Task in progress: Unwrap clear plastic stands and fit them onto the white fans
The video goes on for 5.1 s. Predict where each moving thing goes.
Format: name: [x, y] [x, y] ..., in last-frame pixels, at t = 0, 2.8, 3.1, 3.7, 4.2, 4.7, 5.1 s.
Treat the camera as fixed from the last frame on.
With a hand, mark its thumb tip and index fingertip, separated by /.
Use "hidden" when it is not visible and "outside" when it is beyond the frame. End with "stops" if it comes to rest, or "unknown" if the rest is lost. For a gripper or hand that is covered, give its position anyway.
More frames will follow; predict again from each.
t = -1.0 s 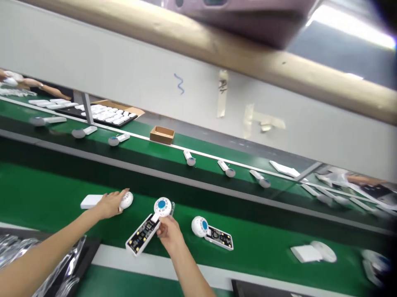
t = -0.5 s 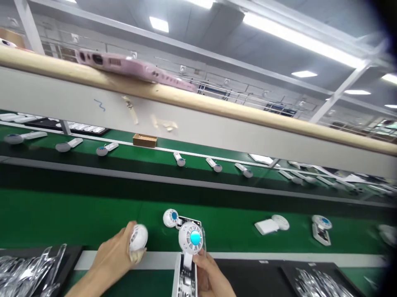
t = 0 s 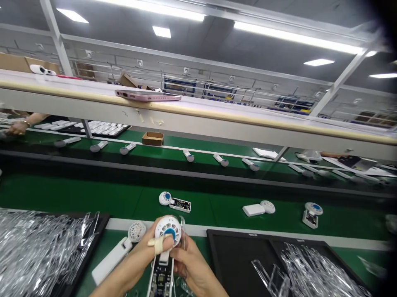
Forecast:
white handheld fan: [164, 256] [71, 182] stops
white handheld fan: [174, 202] hidden [140, 189] [175, 234] [174, 233] [169, 257] [150, 196]
clear plastic stand: hidden [182, 250] [185, 253] [178, 245] [181, 244] [181, 249] [156, 207]
right hand: [168, 248]/[168, 231] [179, 247]/[180, 246] [189, 242]/[188, 231] [175, 247]/[181, 225] [176, 253]/[182, 225] [201, 221]/[188, 240] [177, 244]/[176, 254]

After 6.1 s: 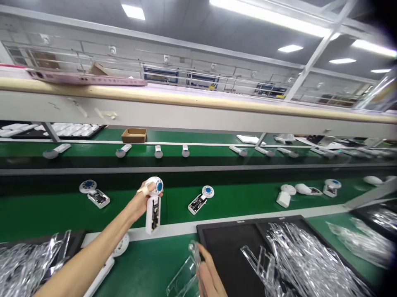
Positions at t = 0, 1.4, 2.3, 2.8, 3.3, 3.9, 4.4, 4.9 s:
white handheld fan: [154, 204] [148, 248] [124, 189] outside stops
white handheld fan: [201, 200] [201, 200] [201, 200] [157, 200] [160, 210] [146, 294] [147, 271] [168, 242]
clear plastic stand: [196, 262] [162, 256] [126, 198] hidden hidden hidden hidden hidden
clear plastic stand: [185, 283] [185, 283] [185, 283] hidden hidden [168, 257] [170, 260] [179, 236]
left hand: [154, 184]/[156, 183] [159, 235]/[163, 229] [130, 182]/[122, 184] [169, 197]/[163, 195] [166, 185]/[161, 177] [173, 209]/[168, 202] [171, 229]/[170, 216] [182, 244]/[175, 229]
right hand: [202, 259]/[193, 243] [169, 253]/[171, 230] outside unknown

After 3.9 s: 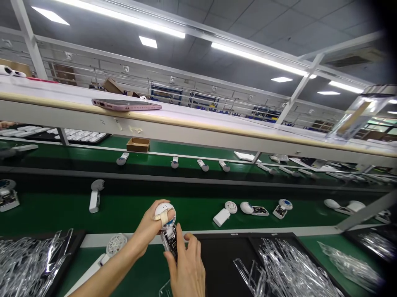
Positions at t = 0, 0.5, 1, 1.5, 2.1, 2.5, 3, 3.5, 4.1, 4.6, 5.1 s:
white handheld fan: [102, 260] [102, 260] [102, 260] [102, 260] [114, 246] [146, 238] [147, 234] [148, 229] [126, 201] [110, 190] [110, 190]
white handheld fan: [168, 230] [166, 225] [175, 219] [147, 193] [95, 186] stops
white handheld fan: [225, 213] [225, 213] [225, 213] [225, 213] [225, 213] [225, 213] [225, 213] [225, 213] [225, 213] [148, 201] [145, 201]
clear plastic stand: [171, 242] [173, 241] [181, 225] [149, 200] hidden hidden hidden hidden hidden hidden hidden
clear plastic stand: [165, 290] [165, 290] [165, 290] [165, 290] [164, 253] [153, 249] [152, 246] [159, 241] [130, 211] hidden hidden
clear plastic stand: outside outside outside outside outside outside outside outside outside outside [165, 270]
left hand: [176, 206]/[170, 203] [173, 223]/[171, 216] [180, 238]/[175, 227] [147, 192]/[141, 194] [129, 226]/[123, 216] [139, 216]/[148, 213] [138, 217]/[143, 201] [156, 224]/[159, 217] [136, 196]/[131, 197] [155, 205]/[152, 191] [146, 191]/[147, 192]
right hand: [170, 246]/[178, 223] [172, 249]/[176, 223] [192, 217]/[178, 233] [177, 296]/[166, 274] [167, 250]/[165, 241] [151, 251]/[158, 226] [152, 258]/[163, 227] [171, 235]/[168, 222] [136, 264]/[134, 269] unknown

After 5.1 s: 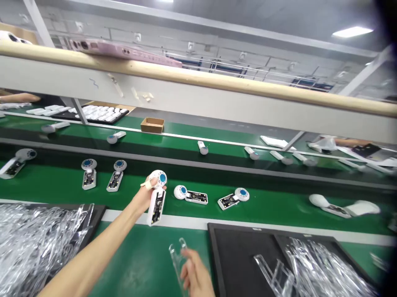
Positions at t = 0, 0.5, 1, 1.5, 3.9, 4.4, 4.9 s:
white handheld fan: [157, 198] [164, 246] [157, 238] [157, 230] [110, 174] stops
white handheld fan: [190, 196] [190, 196] [190, 196] [190, 196] hidden [120, 200] [159, 229]
clear plastic stand: [180, 262] [171, 236] [170, 231] [169, 231] hidden hidden hidden
clear plastic stand: hidden hidden hidden hidden [186, 249] [172, 267] [169, 242]
clear plastic stand: hidden hidden hidden hidden [182, 254] [165, 279] [165, 279]
clear plastic stand: hidden hidden hidden hidden [176, 264] [156, 276] [156, 276]
left hand: [159, 178]/[161, 177] [158, 199]/[167, 197] [156, 194]/[165, 186] [160, 201]/[167, 188] unknown
right hand: [190, 250]/[181, 245] [171, 233]/[181, 209] [171, 240]/[183, 210] [173, 239]/[182, 211] [199, 276]/[185, 259] [173, 275]/[175, 254] [169, 251]/[179, 225]

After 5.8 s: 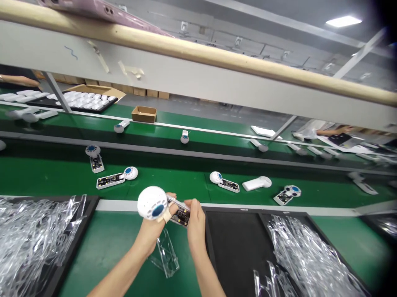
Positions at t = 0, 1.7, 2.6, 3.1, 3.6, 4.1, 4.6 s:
white handheld fan: [165, 208] hidden [107, 161] stops
white handheld fan: [117, 177] [126, 175] [159, 216] [150, 228] [129, 166] [111, 166] [111, 166]
white handheld fan: [224, 181] [224, 181] [224, 181] [224, 181] [224, 181] [153, 167] [149, 192]
clear plastic stand: [169, 252] [181, 217] [173, 222] [172, 226] [131, 177] hidden hidden
clear plastic stand: [160, 258] [160, 258] [160, 258] [160, 258] [160, 258] [169, 239] [169, 208]
left hand: [176, 205]/[173, 197] [134, 156]/[134, 152] [172, 208]/[176, 200] [169, 223]/[167, 212] [134, 165]/[126, 163] [153, 166]/[147, 168] [153, 175]/[149, 170]
right hand: [193, 202]/[184, 204] [177, 224]/[181, 207] [172, 231]/[175, 206] [191, 201]/[179, 216] [158, 266]/[156, 247] [176, 249]/[163, 237] [169, 223]/[173, 202]

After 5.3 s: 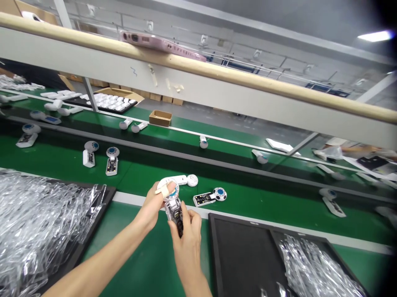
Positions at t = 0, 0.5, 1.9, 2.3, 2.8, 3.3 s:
white handheld fan: [172, 206] [167, 206] [110, 159] stops
white handheld fan: [184, 180] [184, 180] [155, 174] [152, 171] [194, 203] [199, 198]
clear plastic stand: hidden hidden outside [258, 284] [193, 214] [193, 211]
left hand: [173, 182]/[172, 183] [176, 199]/[179, 198] [155, 179]/[157, 168] [159, 174]/[160, 163] [179, 179]/[192, 169] [187, 184]/[195, 170]
right hand: [174, 221]/[182, 202] [176, 225]/[180, 204] outside [259, 285]/[263, 278] [192, 222]/[201, 197] [189, 222]/[201, 200]

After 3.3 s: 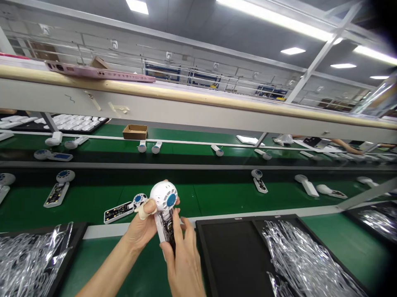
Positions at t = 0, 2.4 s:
white handheld fan: [166, 216] [110, 193]
white fan with black spots: [125, 209] [142, 214]
left hand: [156, 202]/[167, 183] [148, 187]/[147, 183]
right hand: [166, 243]/[176, 214] [196, 261]/[199, 239]

